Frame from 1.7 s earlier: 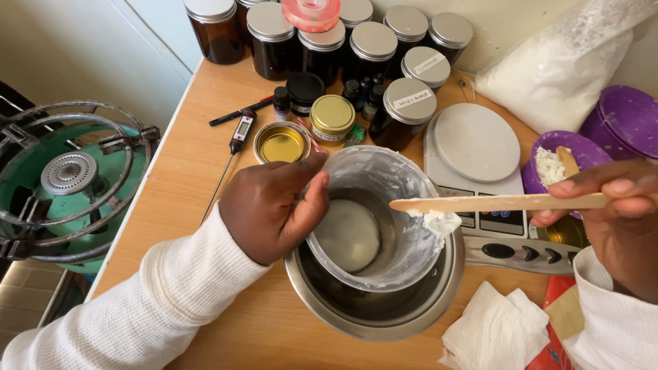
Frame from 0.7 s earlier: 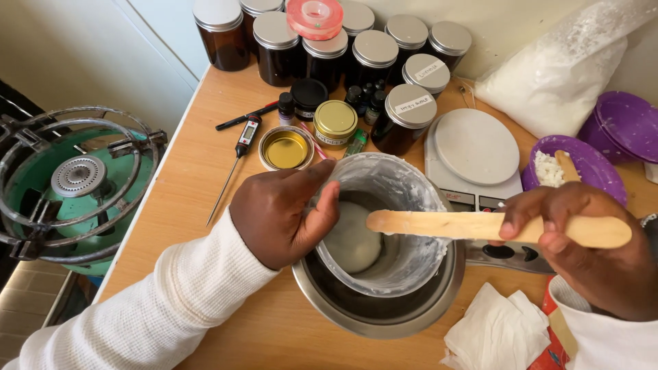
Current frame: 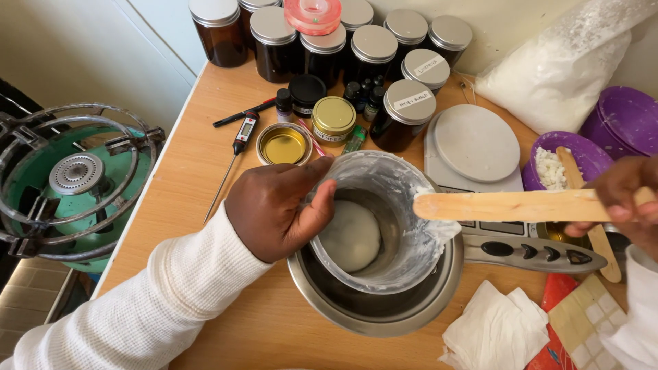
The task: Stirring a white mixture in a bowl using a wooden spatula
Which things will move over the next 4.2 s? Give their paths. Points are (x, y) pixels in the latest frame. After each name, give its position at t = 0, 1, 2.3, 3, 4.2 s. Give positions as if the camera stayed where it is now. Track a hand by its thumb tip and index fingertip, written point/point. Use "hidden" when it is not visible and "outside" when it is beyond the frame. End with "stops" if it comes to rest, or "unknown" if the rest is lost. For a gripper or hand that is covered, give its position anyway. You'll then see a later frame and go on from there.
wax-coated wooden spatula: (535, 206) (535, 159) (436, 234) (414, 234) (436, 227)
translucent plastic mixing jug: (375, 222) (375, 226) (381, 229) (382, 232) (385, 234)
left hand: (332, 190)/(334, 162) (336, 191)/(338, 162) (334, 203)/(338, 164) (326, 203)/(337, 166) (332, 207)/(342, 170)
right hand: (619, 213)/(623, 211) (616, 136)/(562, 143) (440, 240)/(426, 230) (442, 225)/(419, 222) (446, 221)/(435, 216)

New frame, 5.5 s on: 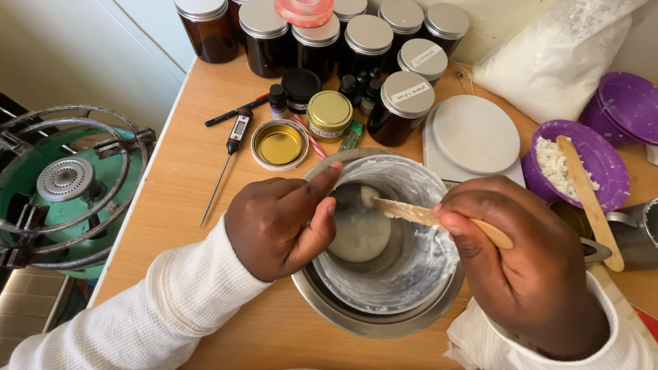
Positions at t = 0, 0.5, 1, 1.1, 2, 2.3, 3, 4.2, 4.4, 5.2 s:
wax-coated wooden spatula: (440, 219) (425, 215) (440, 213) (437, 213) (426, 211) (428, 209) (422, 217) (421, 213) (432, 216) (430, 217)
right hand: (458, 217)/(446, 213) (437, 224)/(423, 212) (458, 206)/(446, 201) (457, 203)/(446, 200) (442, 205)/(429, 203) (443, 210)/(432, 204) (435, 225)/(423, 216) (434, 218)/(424, 208) (445, 221)/(435, 208) (442, 223)/(430, 214)

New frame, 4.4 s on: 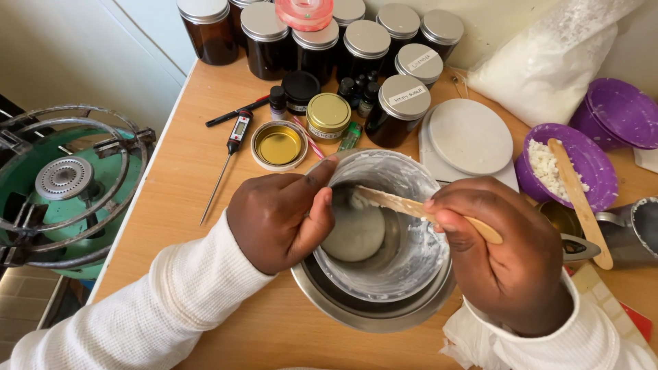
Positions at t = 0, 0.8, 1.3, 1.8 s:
wax-coated wooden spatula: (429, 212) (428, 212) (415, 209) (419, 208)
right hand: (441, 216)/(432, 204) (438, 218)/(427, 210) (434, 219)/(417, 203) (430, 218)/(415, 205)

